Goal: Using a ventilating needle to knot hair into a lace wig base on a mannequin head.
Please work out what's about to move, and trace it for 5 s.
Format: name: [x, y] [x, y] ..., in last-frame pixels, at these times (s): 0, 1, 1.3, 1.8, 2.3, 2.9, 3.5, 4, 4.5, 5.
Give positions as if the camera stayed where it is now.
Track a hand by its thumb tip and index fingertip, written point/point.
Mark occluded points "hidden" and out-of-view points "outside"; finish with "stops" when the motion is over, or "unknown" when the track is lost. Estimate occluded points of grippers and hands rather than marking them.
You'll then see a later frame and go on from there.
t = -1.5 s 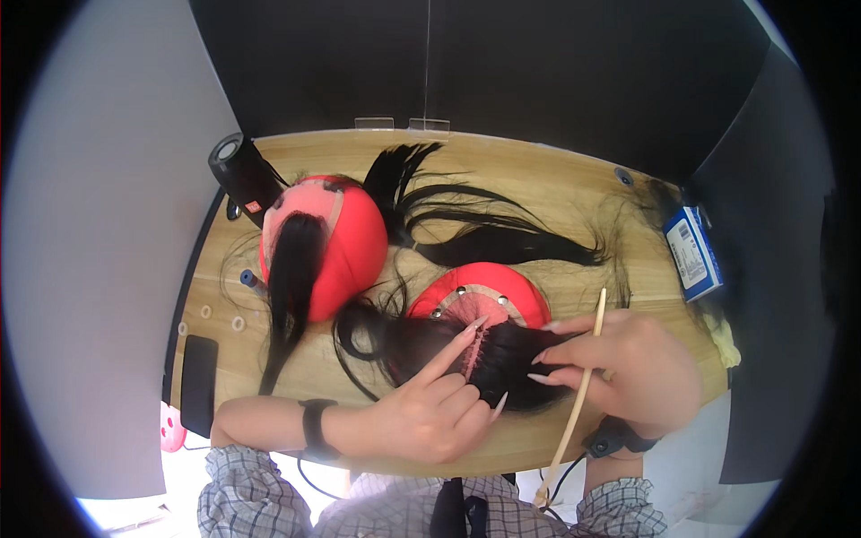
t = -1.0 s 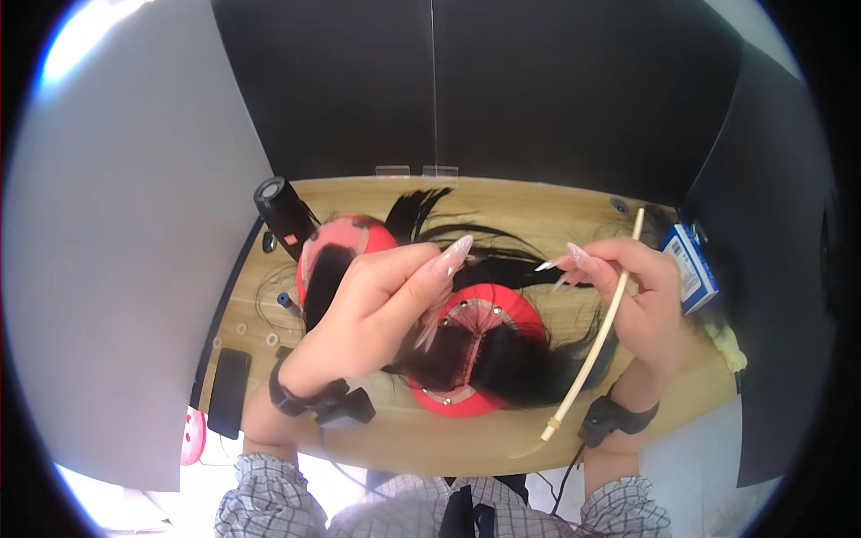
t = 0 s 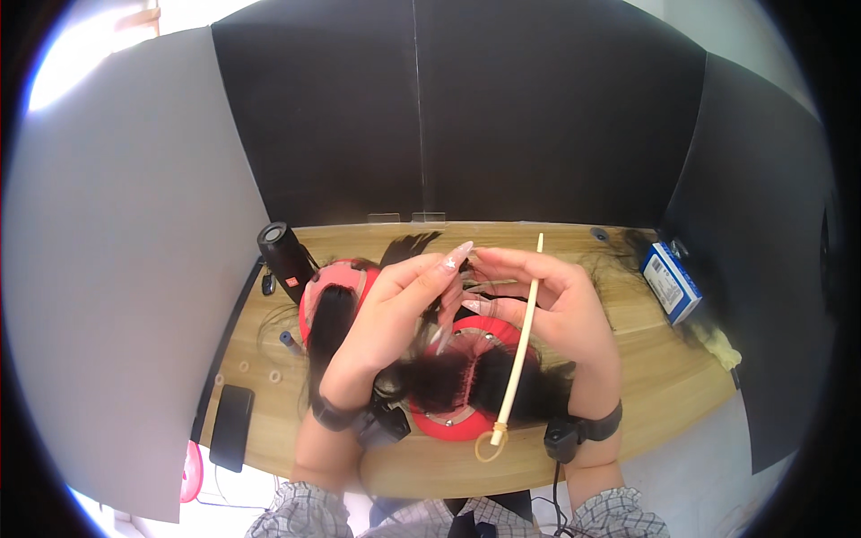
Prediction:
wooden ventilating needle with rubber band: [525, 339] [527, 337] [523, 330] [525, 324] [561, 313] [582, 267] [566, 315] [609, 271] [517, 322] [592, 302]
thin lock of black hair: [471, 273] [491, 301] [494, 302] [483, 296] [480, 278] [488, 276] [469, 254] [486, 237] [473, 272] [482, 245]
left hand: [448, 256]/[459, 296] [476, 289]/[492, 296] [509, 351]/[493, 319] [480, 327]/[478, 328] [446, 288]/[458, 297] [459, 279]/[454, 288] [434, 256]/[434, 259] [397, 235]/[400, 236] [441, 264]/[442, 266] [397, 254]/[399, 238]
right hand: [486, 307]/[480, 253] [498, 313]/[486, 257] [496, 307]/[484, 273] [499, 299]/[502, 274] [509, 282]/[502, 253] [565, 229]/[567, 222] [511, 276]/[508, 235] [585, 251]/[585, 225] [476, 301]/[479, 251] [552, 252]/[542, 249]

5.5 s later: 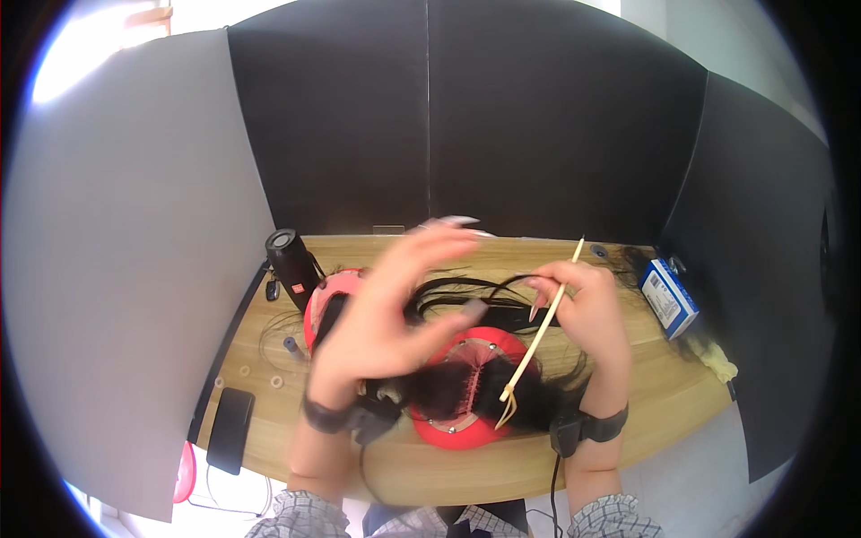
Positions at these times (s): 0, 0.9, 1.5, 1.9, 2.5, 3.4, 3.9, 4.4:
wooden ventilating needle with rubber band: [549, 319] [538, 338] [565, 315] [514, 356] [524, 343] [587, 483] [728, 418] hidden
thin lock of black hair: [509, 281] [486, 290] [482, 282] [477, 300] [481, 287] [405, 301] [407, 442] [369, 458]
left hand: [462, 314]/[468, 246] [457, 288]/[454, 313] [428, 247]/[441, 286] [459, 277]/[474, 301] [471, 271]/[481, 295] [396, 237]/[405, 274] [179, 513]/outside unknown
right hand: [532, 282]/[529, 277] [509, 301]/[507, 292] [547, 275]/[551, 255] [481, 322]/[477, 274] [496, 302]/[491, 266] [578, 536]/outside [762, 443]/[745, 462] unknown

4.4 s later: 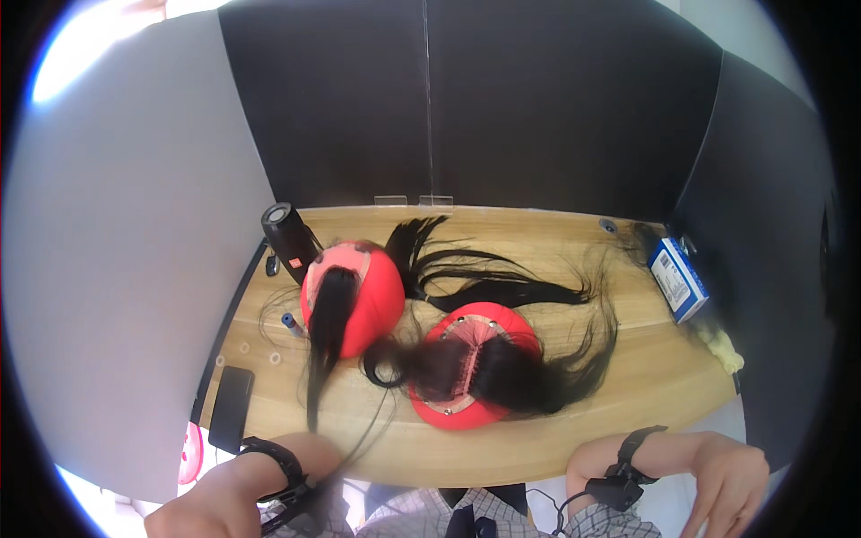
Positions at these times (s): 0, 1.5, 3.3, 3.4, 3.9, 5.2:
wooden ventilating needle with rubber band: hidden [552, 310] [545, 286] stops
thin lock of black hair: [361, 441] [373, 399] [369, 389] stops

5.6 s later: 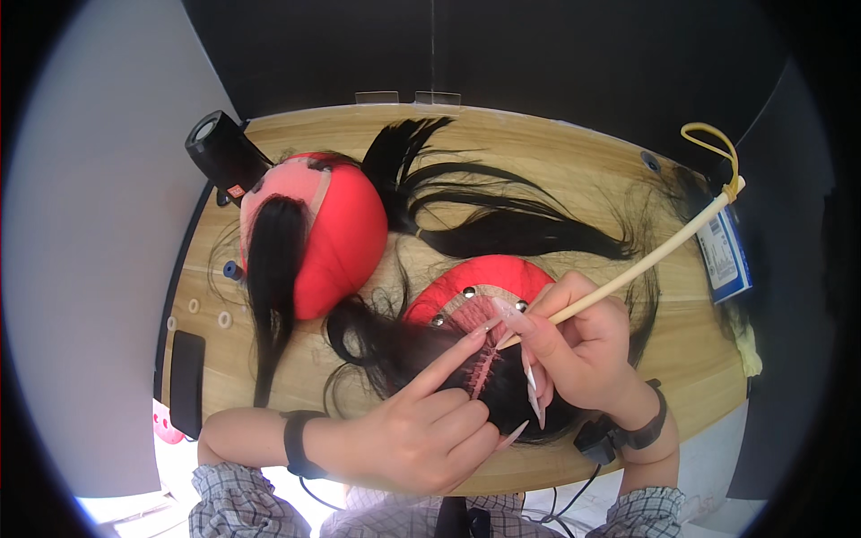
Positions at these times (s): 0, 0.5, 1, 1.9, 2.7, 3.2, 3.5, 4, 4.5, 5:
wooden ventilating needle with rubber band: [627, 276] [631, 282] [630, 277] [629, 284] [612, 268] [607, 264] [619, 277] [627, 274] [615, 278] [627, 287]
right hand: [521, 320]/[530, 330] [517, 327]/[528, 333] [515, 325]/[530, 331] [520, 331]/[527, 335] [528, 312]/[529, 322] [539, 303]/[545, 309] [533, 305]/[541, 309] [552, 279]/[549, 282] [538, 310]/[544, 322] [518, 322]/[537, 336]

